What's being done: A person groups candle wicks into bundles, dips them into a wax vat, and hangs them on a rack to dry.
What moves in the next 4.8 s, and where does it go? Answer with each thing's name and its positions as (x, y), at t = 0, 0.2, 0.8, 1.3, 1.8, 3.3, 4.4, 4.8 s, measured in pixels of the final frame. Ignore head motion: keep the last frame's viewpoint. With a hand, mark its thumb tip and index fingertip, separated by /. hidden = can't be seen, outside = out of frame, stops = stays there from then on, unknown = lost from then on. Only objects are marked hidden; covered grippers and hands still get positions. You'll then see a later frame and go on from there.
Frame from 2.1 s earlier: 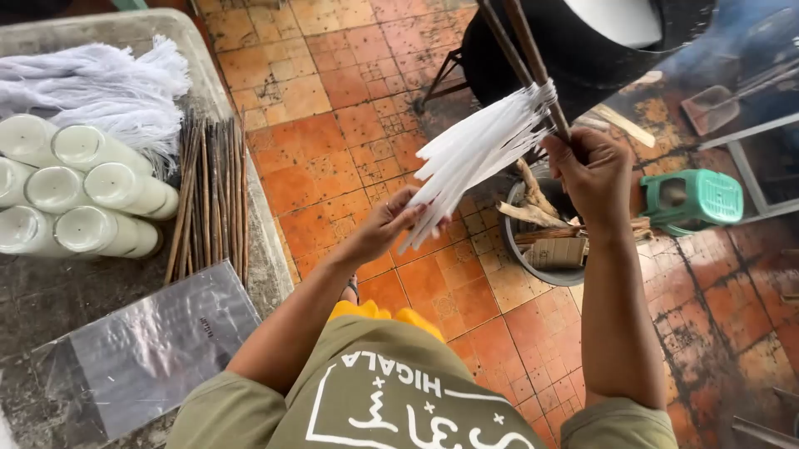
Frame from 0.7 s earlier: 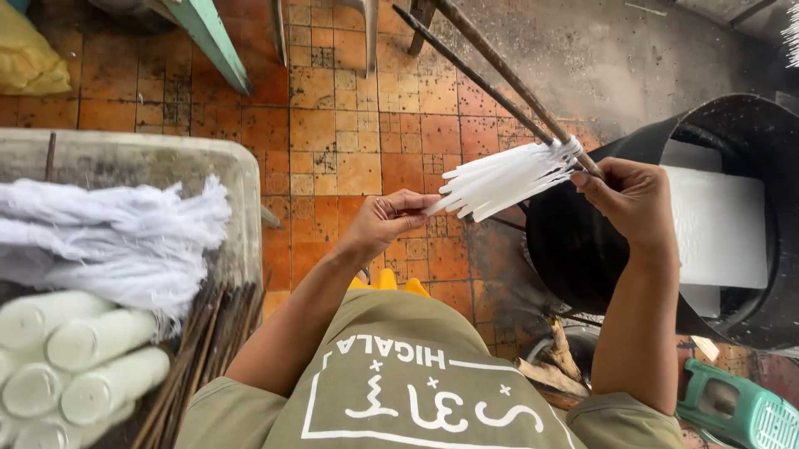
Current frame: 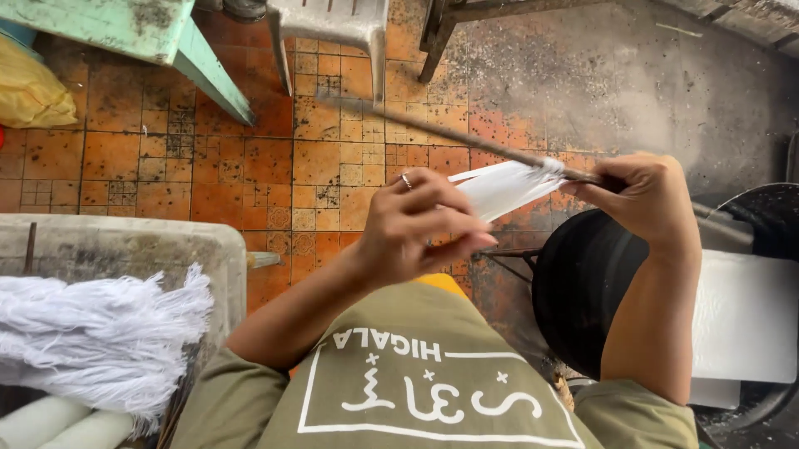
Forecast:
pair of sticks with thin white candles: (524, 177) (534, 140) outside outside outside outside outside outside
left hand: (491, 237)/(480, 231) (485, 114)/(494, 120) outside outside outside outside outside outside
right hand: (566, 188)/(596, 199) (581, 128)/(619, 112) outside outside outside outside outside outside

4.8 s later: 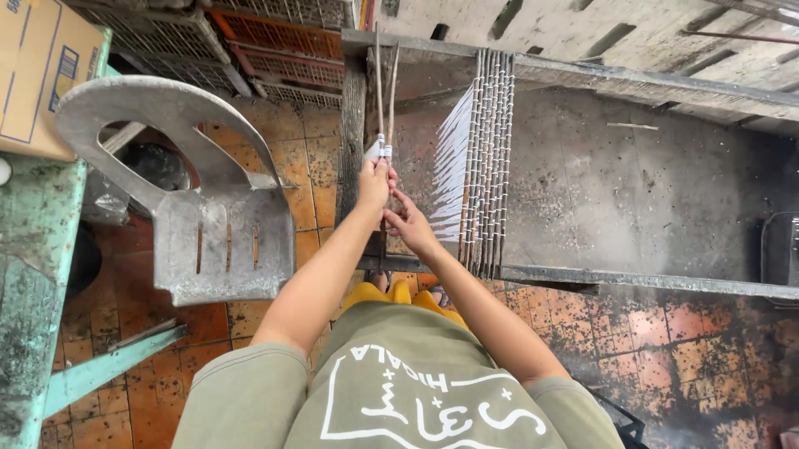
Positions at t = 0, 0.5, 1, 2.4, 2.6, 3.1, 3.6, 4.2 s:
pair of sticks with thin white candles: (381, 151) (380, 157) (376, 154) (395, 162) (395, 162) hidden hidden hidden
left hand: (383, 161)/(389, 164) (377, 167)/(376, 166) (372, 171)/(367, 168) (620, 246)/(637, 243) (706, 296)/(722, 297) outside outside outside
right hand: (384, 211)/(392, 192) (377, 215)/(378, 201) (374, 209)/(375, 196) (655, 323)/(642, 321) (728, 405)/(713, 410) outside outside outside

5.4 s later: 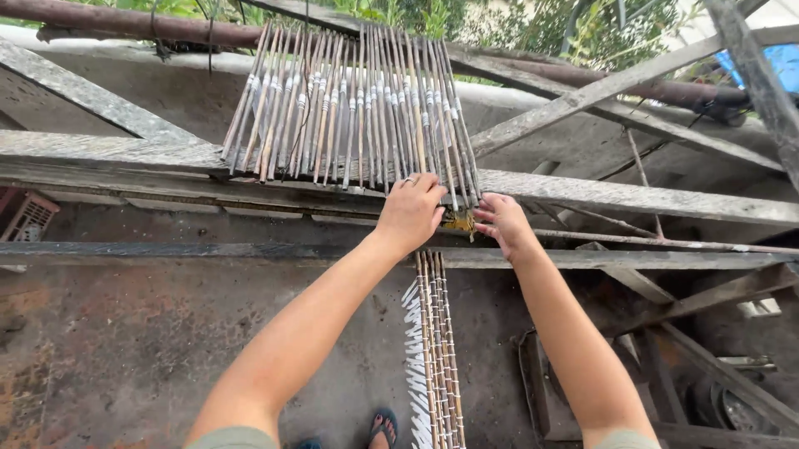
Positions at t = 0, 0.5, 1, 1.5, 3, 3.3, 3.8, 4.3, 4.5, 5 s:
bundle of sticks with white candles: (447, 106) (448, 106) (453, 105) (450, 102) outside outside hidden hidden hidden hidden
left hand: (441, 210)/(440, 198) (438, 207)/(439, 195) (457, 198)/(444, 198) (486, 139)/(483, 150) unknown
right hand: (484, 193)/(491, 196) (460, 172)/(451, 191) (453, 175)/(450, 189) (469, 182)/(467, 197) outside/(278, 438) unknown

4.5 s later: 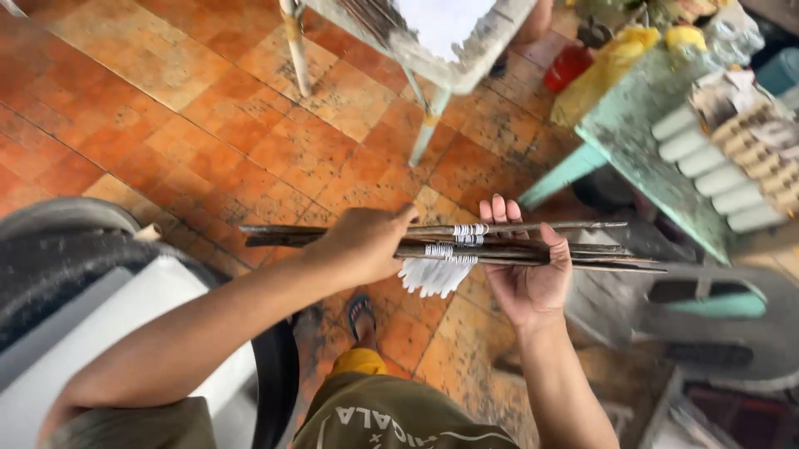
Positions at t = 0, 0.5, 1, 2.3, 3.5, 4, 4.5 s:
bundle of sticks with white candles: (447, 254) (351, 37) outside outside outside outside outside
left hand: (392, 264)/(405, 225) (328, 10)/outside outside outside outside outside outside
right hand: (542, 229)/(512, 205) outside outside outside outside outside outside

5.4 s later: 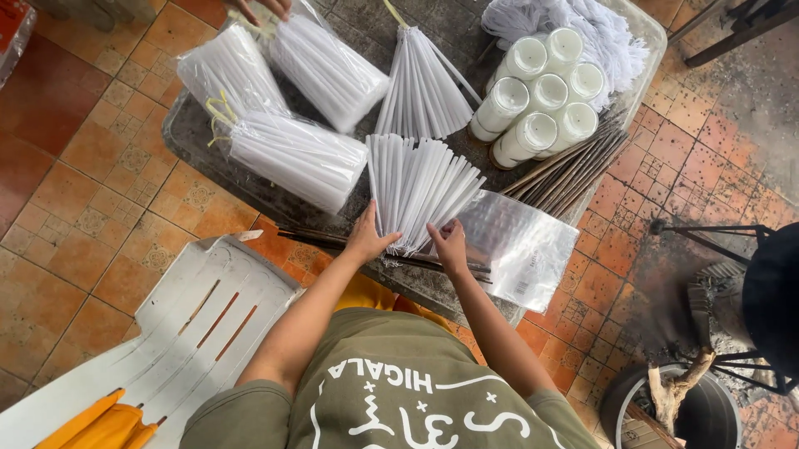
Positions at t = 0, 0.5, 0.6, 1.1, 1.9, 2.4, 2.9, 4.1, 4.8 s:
bundle of sticks with white candles: (415, 203) (411, 177) (409, 171) (404, 160) stops
white candle bundle with yellow tie: (422, 90) (422, 90) (422, 90) (422, 90) (422, 90) (423, 84) (423, 92) (437, 131) (512, 107)
left hand: (401, 236)/(372, 200) (388, 199)/(394, 179) (388, 190)/(391, 178) (404, 41)/(402, 39) outside outside outside/(415, 2) (411, 60)/(483, 91) (549, 43)/(541, 56)
right hand: (424, 225)/(454, 220) (424, 204)/(453, 186) (425, 199)/(452, 182) (429, 193)/(439, 181) (458, 129)/(464, 115) (430, 163)/(433, 154) (426, 171)/(430, 163) (403, 159)/(404, 179) (545, 22)/(572, 44)

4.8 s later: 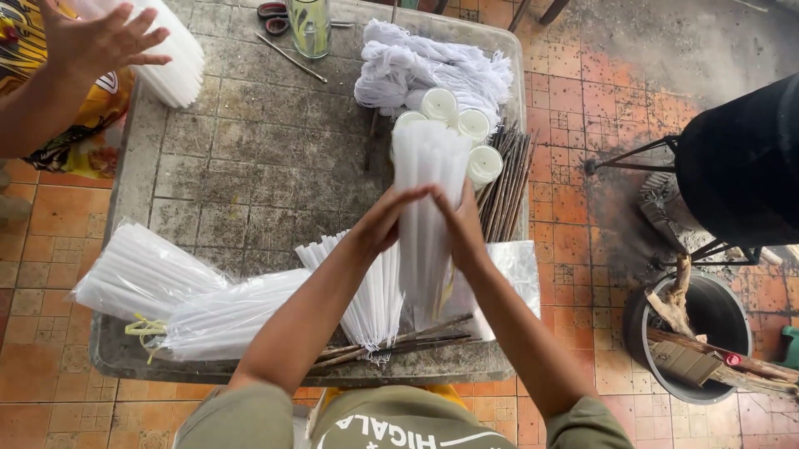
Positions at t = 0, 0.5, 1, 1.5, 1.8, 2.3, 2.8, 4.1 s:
white candle bundle with yellow tie: (428, 206) (458, 145) (458, 146) (452, 143) (451, 144) (450, 170) stops
left hand: (437, 182)/(432, 168) (463, 113)/(433, 112) (452, 137)/(415, 108) (445, 139)/(412, 114) (441, 141)/(411, 115) (398, 235)/(396, 230) (357, 366)/(356, 356) (366, 331)/(362, 322)
right hand: (426, 181)/(456, 161) (473, 111)/(495, 114) (474, 126)/(508, 120) (458, 136)/(491, 125) (473, 140)/(505, 129) (473, 267)/(477, 249) (421, 353)/(420, 344) (382, 333)/(382, 326)

